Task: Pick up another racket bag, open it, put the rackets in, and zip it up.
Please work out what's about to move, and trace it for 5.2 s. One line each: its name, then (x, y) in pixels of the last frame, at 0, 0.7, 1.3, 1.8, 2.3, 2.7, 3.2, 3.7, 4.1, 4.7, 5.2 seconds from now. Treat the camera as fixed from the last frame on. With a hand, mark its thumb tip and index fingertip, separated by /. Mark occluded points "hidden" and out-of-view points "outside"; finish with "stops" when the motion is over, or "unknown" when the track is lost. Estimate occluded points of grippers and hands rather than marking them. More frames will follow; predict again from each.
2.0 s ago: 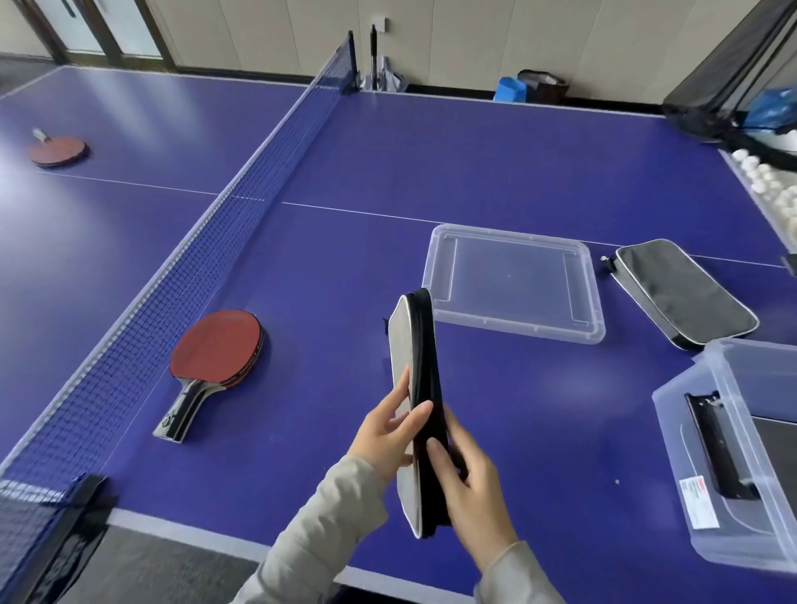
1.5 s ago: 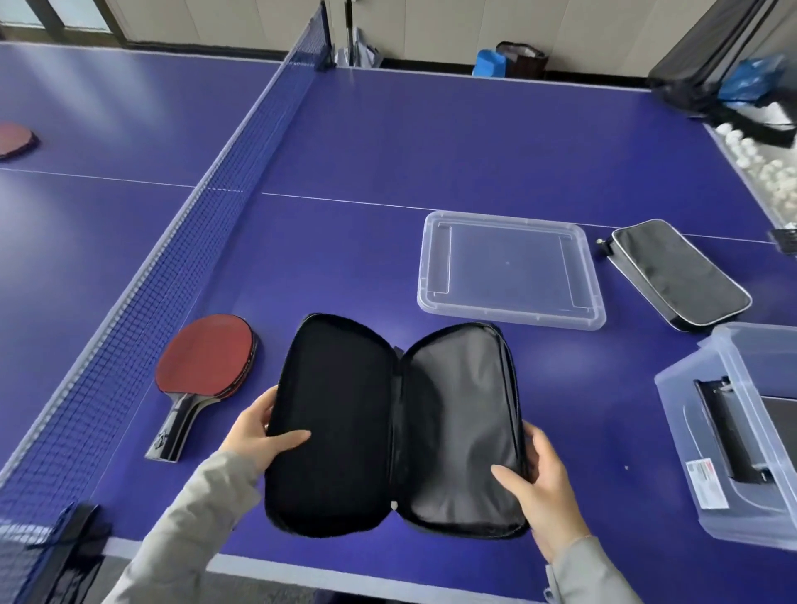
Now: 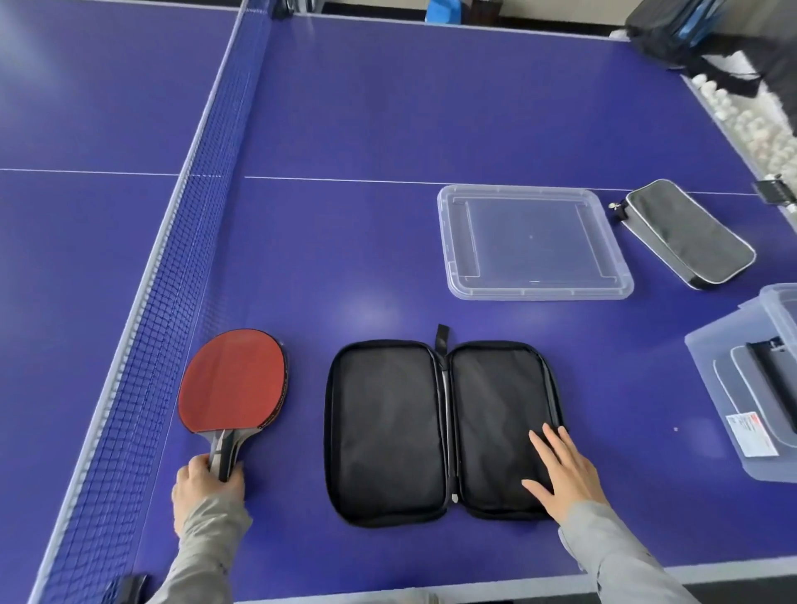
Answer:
gray zippered racket bag: (443, 431) (443, 431) (443, 431) (443, 431) (443, 431) (452, 425) (514, 415) (504, 426) (515, 433) (529, 394) (512, 357)
stacked pair of red rackets: (232, 389) (291, 388) (509, 399) (502, 394) (508, 396) (508, 396) hidden hidden hidden hidden hidden
left hand: (238, 465)/(217, 474) (304, 468)/(295, 485) (526, 473)/(511, 475) (520, 465)/(501, 466) (388, 468)/(341, 479) (358, 495)/(348, 462) (607, 510)/(578, 446) (497, 406)/(454, 400) (530, 418)/(482, 405) (525, 384)/(466, 378) (523, 358)/(453, 364)
right hand: (524, 475)/(533, 428) (538, 471)/(553, 422) (565, 524)/(560, 459) (561, 492)/(560, 431) (562, 489)/(563, 429) (562, 481)/(562, 427) (564, 409)/(570, 396) (563, 425)/(567, 398) (570, 423)/(564, 399) (622, 473)/(632, 462) (593, 456)/(591, 466)

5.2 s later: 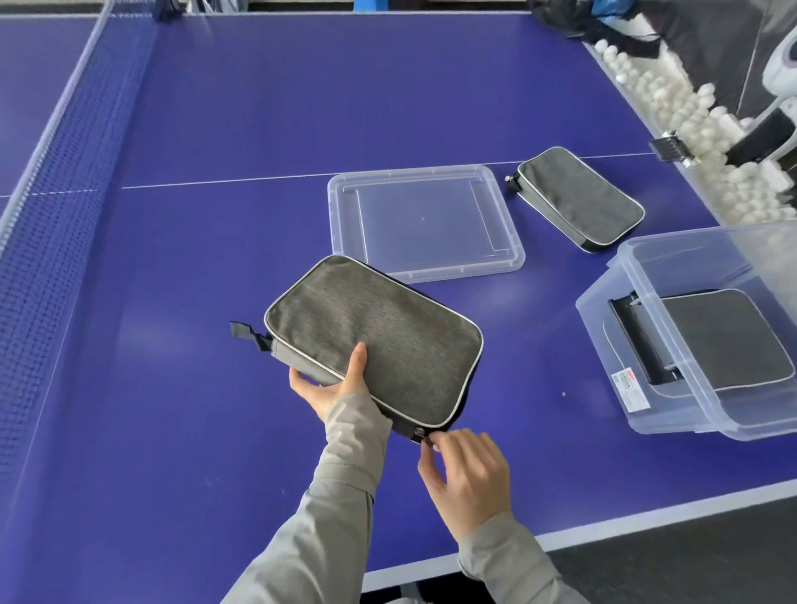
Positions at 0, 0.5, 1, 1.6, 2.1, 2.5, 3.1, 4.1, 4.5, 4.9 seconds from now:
gray zippered racket bag: (374, 342) (363, 345) (382, 363) (360, 409) (337, 420) (333, 348) (518, 396) outside outside (746, 324)
left hand: (362, 342)/(302, 357) (342, 346)/(289, 361) (351, 366)/(318, 339) (347, 421)/(340, 330) (328, 425)/(310, 347) (309, 363)/(298, 355) (342, 361)/(350, 358) (789, 405)/(709, 347) (769, 332)/(731, 285) (710, 350)/(636, 324)
right hand: (431, 433)/(436, 444) (478, 406)/(484, 424) (486, 360)/(485, 363) (450, 305)/(451, 297) (396, 314)/(402, 291) (393, 384)/(409, 370) (634, 437)/(616, 409) outside outside outside

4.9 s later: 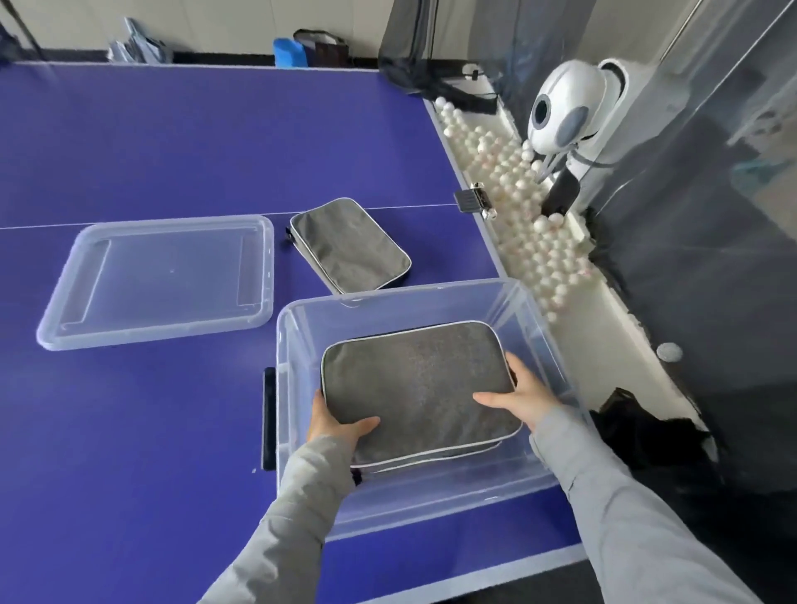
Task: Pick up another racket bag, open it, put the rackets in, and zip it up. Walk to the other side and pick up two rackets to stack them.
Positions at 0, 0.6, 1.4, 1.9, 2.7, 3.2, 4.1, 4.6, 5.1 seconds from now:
gray zippered racket bag: (420, 392) (418, 398) (424, 408) (424, 408) hidden hidden hidden hidden hidden
left hand: (381, 422)/(334, 390) (385, 429)/(334, 406) (381, 426)/(285, 383) outside outside outside unknown
right hand: (473, 398)/(487, 354) (463, 404)/(481, 364) (413, 380)/(423, 333) outside outside outside unknown

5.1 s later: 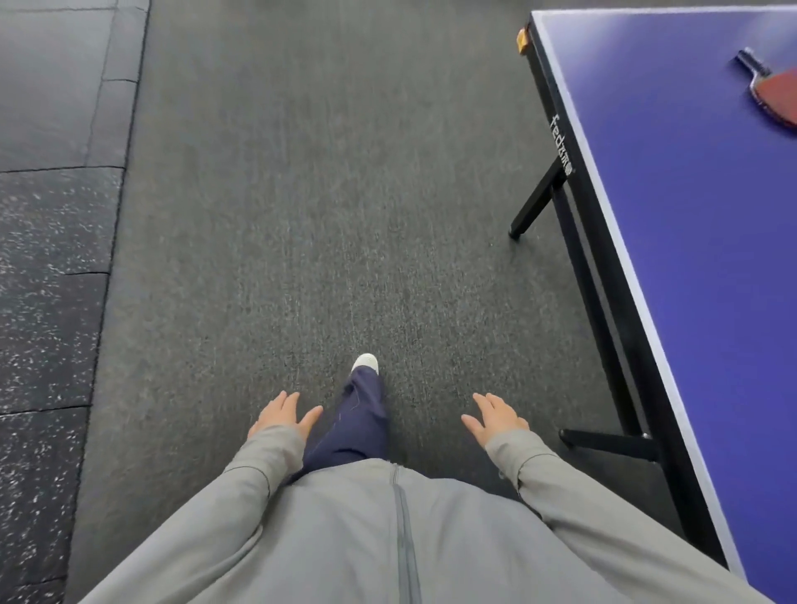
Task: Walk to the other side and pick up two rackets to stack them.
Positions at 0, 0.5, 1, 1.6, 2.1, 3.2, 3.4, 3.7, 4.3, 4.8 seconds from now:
left hand: (317, 405)/(293, 389) (345, 240)/(326, 230) (393, 123)/(375, 118) (373, 34)/(359, 38) outside outside outside outside outside outside
right hand: (465, 415)/(476, 393) (457, 256)/(470, 246) (489, 148)/(498, 146) (441, 35)/(446, 37) outside outside outside outside outside/(770, 16) (769, 36)/(753, 48)

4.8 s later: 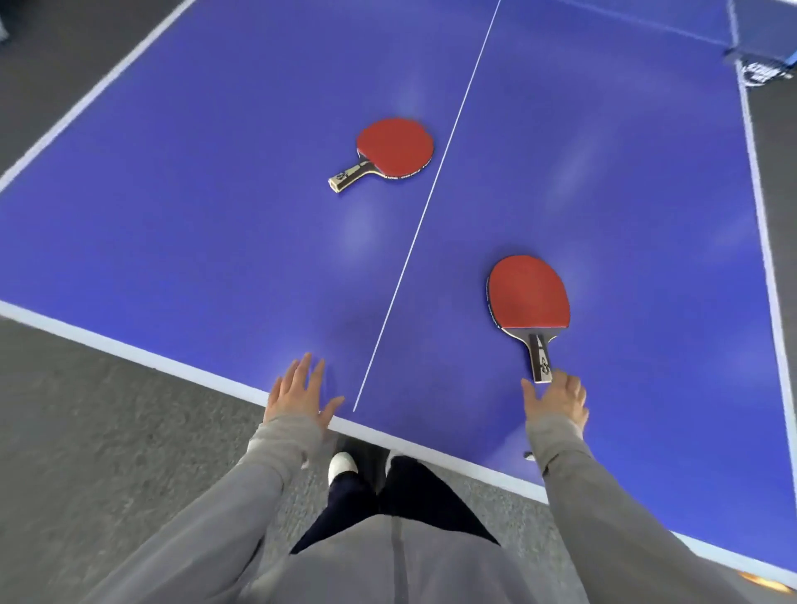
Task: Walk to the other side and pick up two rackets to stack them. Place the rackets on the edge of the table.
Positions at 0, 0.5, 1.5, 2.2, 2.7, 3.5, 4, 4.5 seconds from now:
red racket with short handle: (528, 300) (527, 299) (512, 253) (426, 264) (388, 259) (385, 258) (380, 254) (443, 302)
red racket with long handle: (391, 151) (391, 151) (399, 139) (369, 259) (349, 254) (345, 247) (375, 255) (439, 301)
left hand: (339, 390)/(319, 352) (338, 325)/(319, 296) (377, 177)/(372, 178) (376, 325)/(367, 323) (363, 352)/(369, 325) (375, 342)/(377, 330) (373, 318)/(366, 312) (407, 370)/(404, 366)
right hand: (527, 382)/(555, 375) (528, 357)/(548, 359) (489, 308)/(506, 319) (417, 330)/(427, 326) (371, 323)/(385, 318) (383, 320)/(389, 317) (398, 386)/(417, 380) (402, 490)/(437, 458)

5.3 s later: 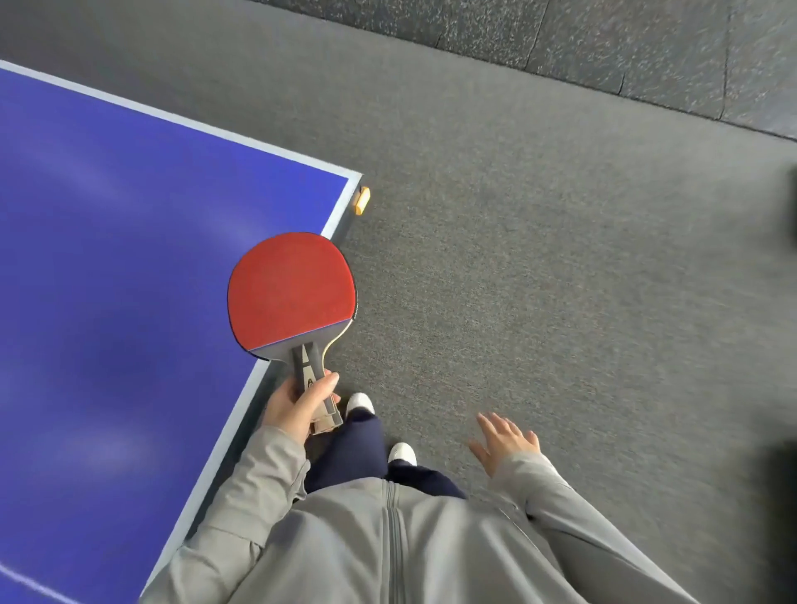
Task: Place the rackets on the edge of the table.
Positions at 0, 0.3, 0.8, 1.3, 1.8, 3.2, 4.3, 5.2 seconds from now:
red racket with short handle: (293, 296) (342, 227) (381, 63) (383, 15) outside outside outside outside
red racket with long handle: (295, 299) (344, 229) (382, 65) (385, 16) outside outside outside outside
left hand: (339, 377)/(334, 375) (375, 292)/(370, 300) (414, 114)/(407, 138) (439, 44)/(428, 68) (345, 3)/(344, 22) outside outside outside
right hand: (470, 441)/(477, 409) (502, 391)/(509, 380) (523, 219)/(524, 221) (541, 113)/(540, 118) (443, 56)/(437, 60) outside outside outside

